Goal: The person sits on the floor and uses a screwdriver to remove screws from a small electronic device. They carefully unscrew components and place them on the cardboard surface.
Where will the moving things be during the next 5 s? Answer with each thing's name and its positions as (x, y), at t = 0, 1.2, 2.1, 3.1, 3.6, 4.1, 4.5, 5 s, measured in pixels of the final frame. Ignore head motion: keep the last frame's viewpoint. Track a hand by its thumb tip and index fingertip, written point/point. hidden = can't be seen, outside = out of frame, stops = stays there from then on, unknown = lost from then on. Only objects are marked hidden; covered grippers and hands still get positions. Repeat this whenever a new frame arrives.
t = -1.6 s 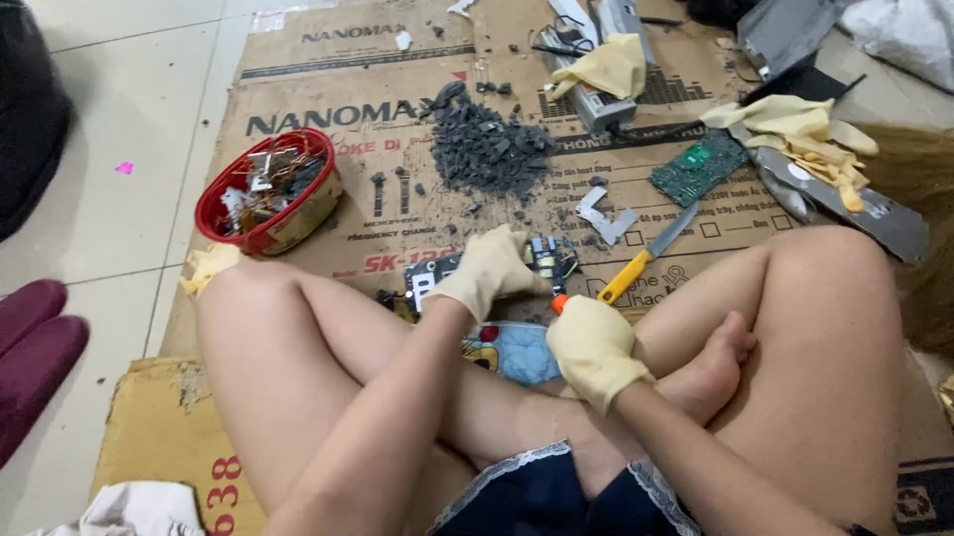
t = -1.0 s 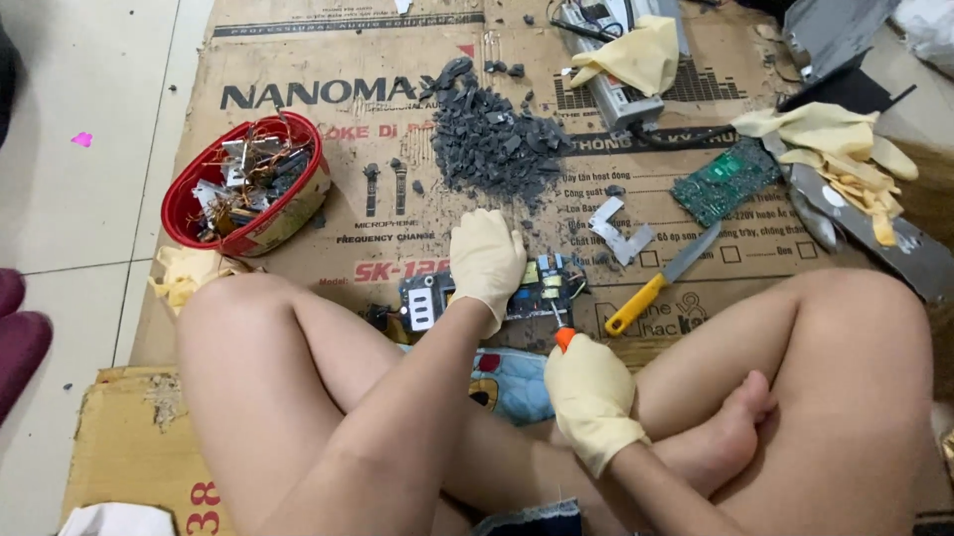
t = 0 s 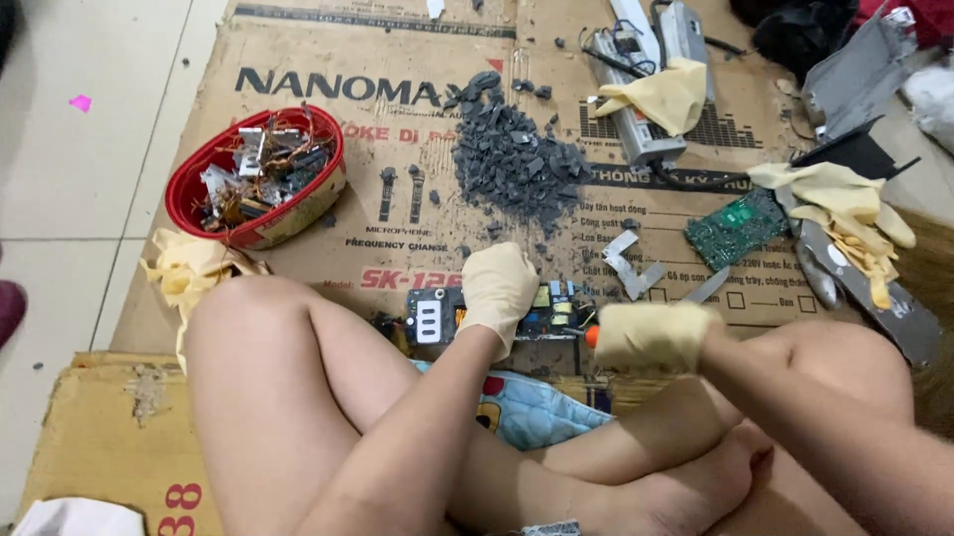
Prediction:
orange and blue screwdriver: (599, 337) (596, 351) (614, 325) (620, 306) (596, 310) (579, 300) (611, 319) (636, 317)
left hand: (525, 255)/(517, 274) (525, 260)/(510, 271) (521, 262)/(511, 273) (526, 254)/(510, 265) (540, 242)/(525, 246) (550, 355)/(518, 290) (543, 353)/(510, 292) (538, 345)/(510, 289)
right hand: (612, 359)/(630, 374) (606, 363)/(613, 362) (627, 342)/(634, 330) (606, 315)/(615, 321) (590, 321)/(598, 318) (584, 307)/(581, 311) (617, 307)/(611, 298) (635, 315)/(637, 311)

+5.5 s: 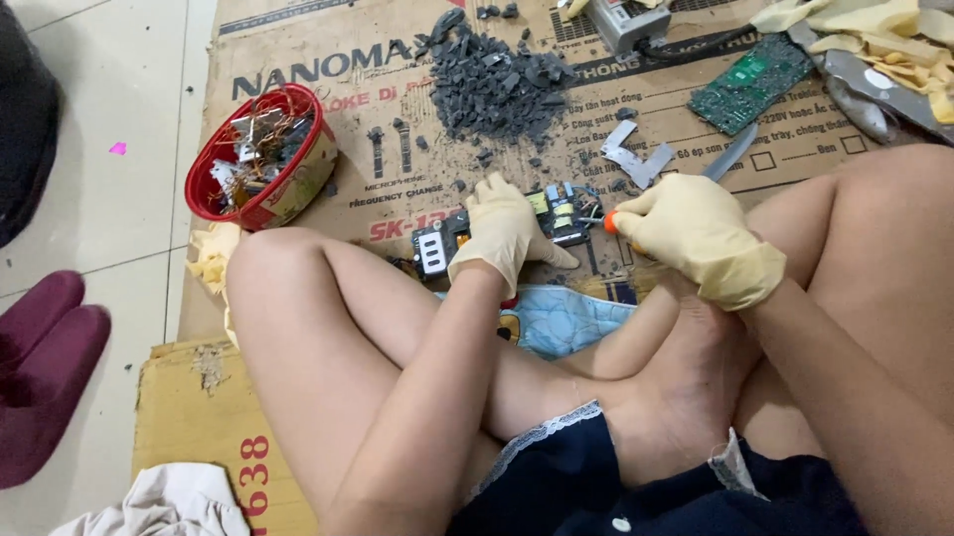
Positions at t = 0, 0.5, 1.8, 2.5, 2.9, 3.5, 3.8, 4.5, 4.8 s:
orange and blue screwdriver: (617, 223) (619, 221) (584, 230) (607, 252) (607, 255) (589, 223) (618, 225) (618, 270) (618, 272)
left hand: (564, 264)/(507, 204) (519, 184)/(493, 170) (569, 241)/(547, 198) (579, 248)/(552, 199) (585, 247)/(547, 198) (584, 249)/(548, 192) (598, 258)/(552, 189) (608, 276)/(557, 213) (563, 206)/(559, 210)
right hand: (615, 223)/(615, 217) (617, 223)/(622, 225) (574, 219)/(585, 246) (600, 251)/(611, 278) (600, 247)/(607, 278) (594, 219)/(588, 254) (620, 217)/(609, 253) (621, 254)/(617, 290) (618, 252)/(617, 289)

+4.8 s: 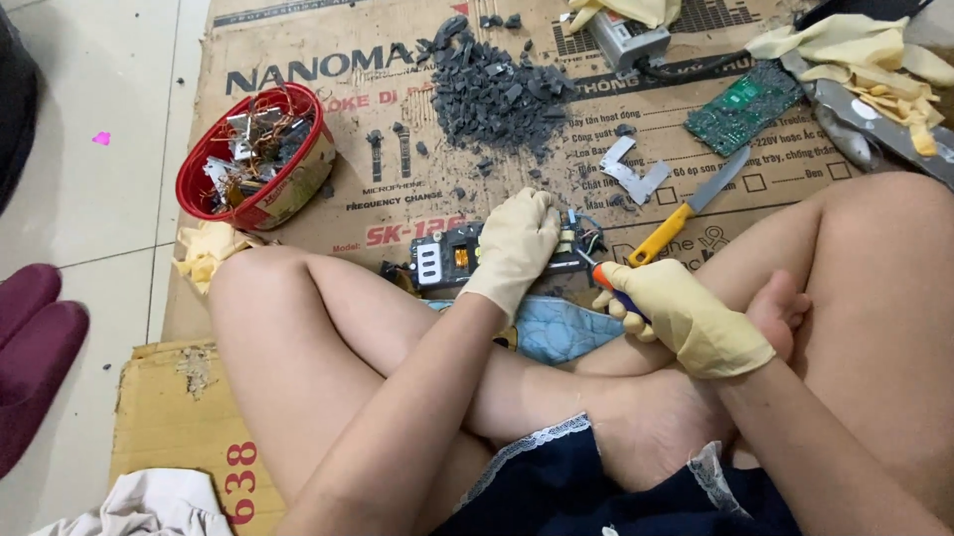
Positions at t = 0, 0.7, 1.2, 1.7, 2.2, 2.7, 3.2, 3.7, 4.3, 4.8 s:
orange and blue screwdriver: (607, 280) (598, 275) (599, 272) (589, 274) (600, 261) (599, 266) (596, 267) (584, 269) stops
left hand: (554, 214)/(550, 217) (554, 218)/(545, 220) (555, 218)/(546, 219) (551, 212)/(543, 216) (578, 222)/(574, 199) (570, 237)/(575, 224) (575, 231)/(577, 219) (557, 230)/(552, 230) (565, 209)/(553, 212) (545, 180)/(543, 201)
right hand: (607, 261)/(605, 297) (597, 258)/(607, 295) (586, 273)/(600, 301) (586, 253)/(594, 288) (597, 232)/(598, 269) (594, 237)/(585, 279) (589, 237)/(587, 266) (580, 245)/(576, 276) stops

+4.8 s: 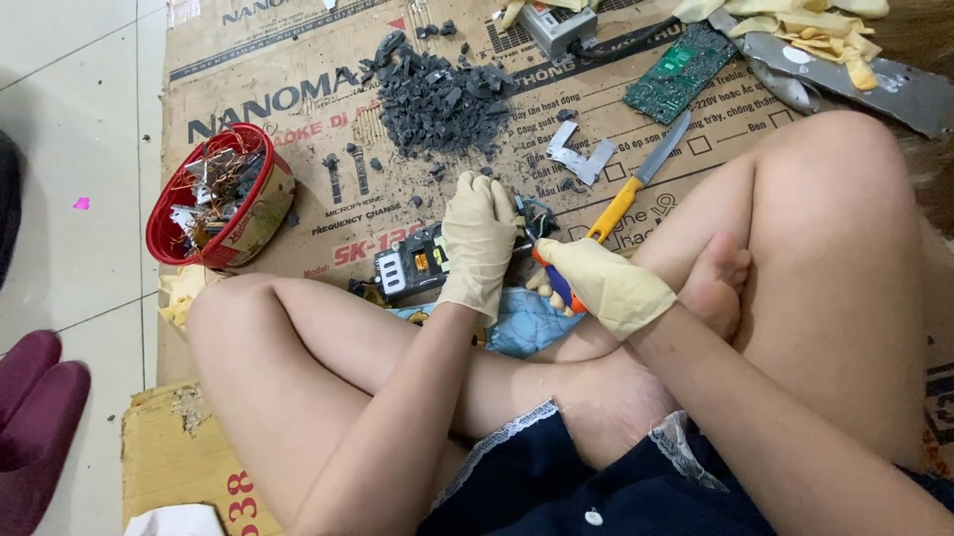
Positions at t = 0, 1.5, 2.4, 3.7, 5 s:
left hand: (495, 183)/(497, 204) (484, 198)/(478, 224) (481, 205)/(475, 226) stops
right hand: (541, 243)/(543, 276) (543, 255)/(550, 279) (551, 250)/(568, 280) (542, 249)/(548, 276) (557, 246)/(575, 268)

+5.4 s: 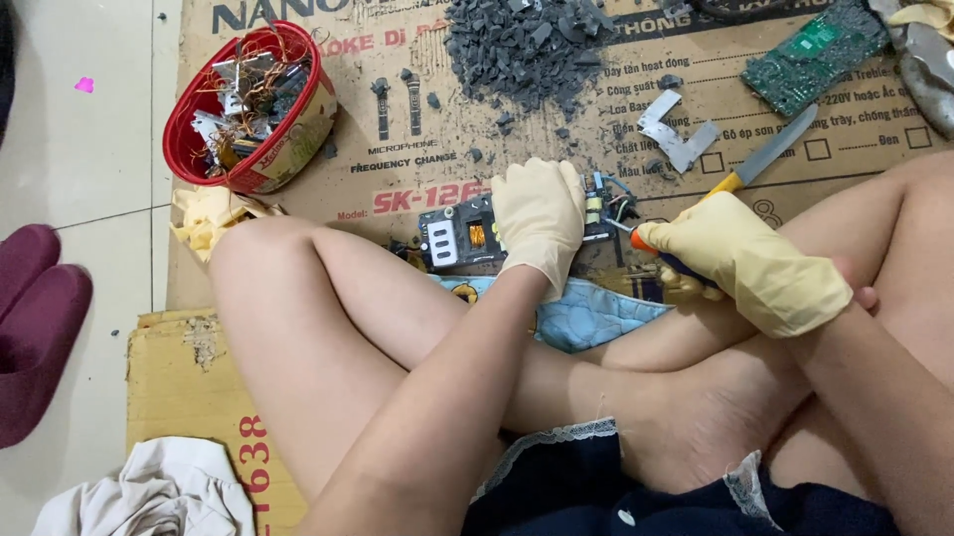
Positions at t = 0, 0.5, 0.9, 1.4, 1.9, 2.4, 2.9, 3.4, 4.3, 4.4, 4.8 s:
orange and blue screwdriver: (644, 241) (639, 234) (642, 226) (619, 248) (625, 259) (624, 249) (643, 260) (639, 256) (636, 244) (627, 248) (646, 235)
right hand: (643, 236)/(668, 276) (635, 226)/(655, 251) (638, 215)/(661, 237) (615, 233)/(635, 262) (615, 256)/(623, 276) (637, 221)/(612, 261) (642, 252)/(652, 288) (628, 253)/(637, 285) (619, 239)/(634, 268) (631, 240)/(636, 271) (650, 205)/(652, 250)

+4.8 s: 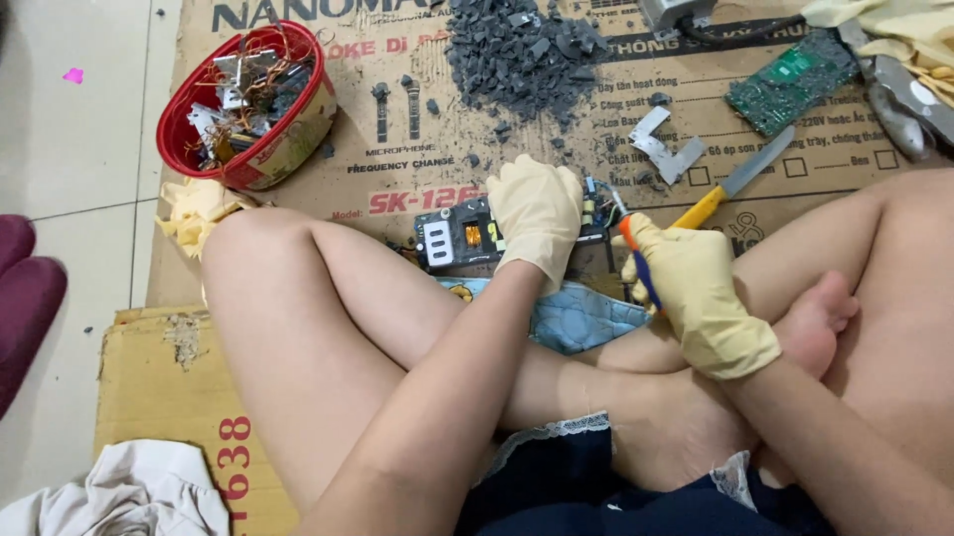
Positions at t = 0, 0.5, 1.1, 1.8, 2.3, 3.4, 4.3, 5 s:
orange and blue screwdriver: (632, 240) (637, 237) (653, 229) (639, 240) (625, 250) (647, 235) (581, 225) (612, 217)
dark power supply circuit board: (511, 231) (505, 229) (510, 239) (508, 240) (514, 235) (532, 222) (530, 210) (533, 214)
left hand: (559, 165)/(543, 181) (568, 172)/(554, 184) (565, 178)/(555, 194) (567, 186)/(552, 201) (570, 177)/(555, 193) (428, 203)/(417, 198) (504, 205)/(499, 189) (533, 180)/(532, 182)
right hand: (637, 211)/(637, 253) (632, 221)/(650, 253) (638, 223)/(675, 239) (623, 232)/(652, 255) (626, 236)/(632, 271) (634, 242)/(645, 256) (566, 240)/(585, 218) (601, 221)/(603, 237)

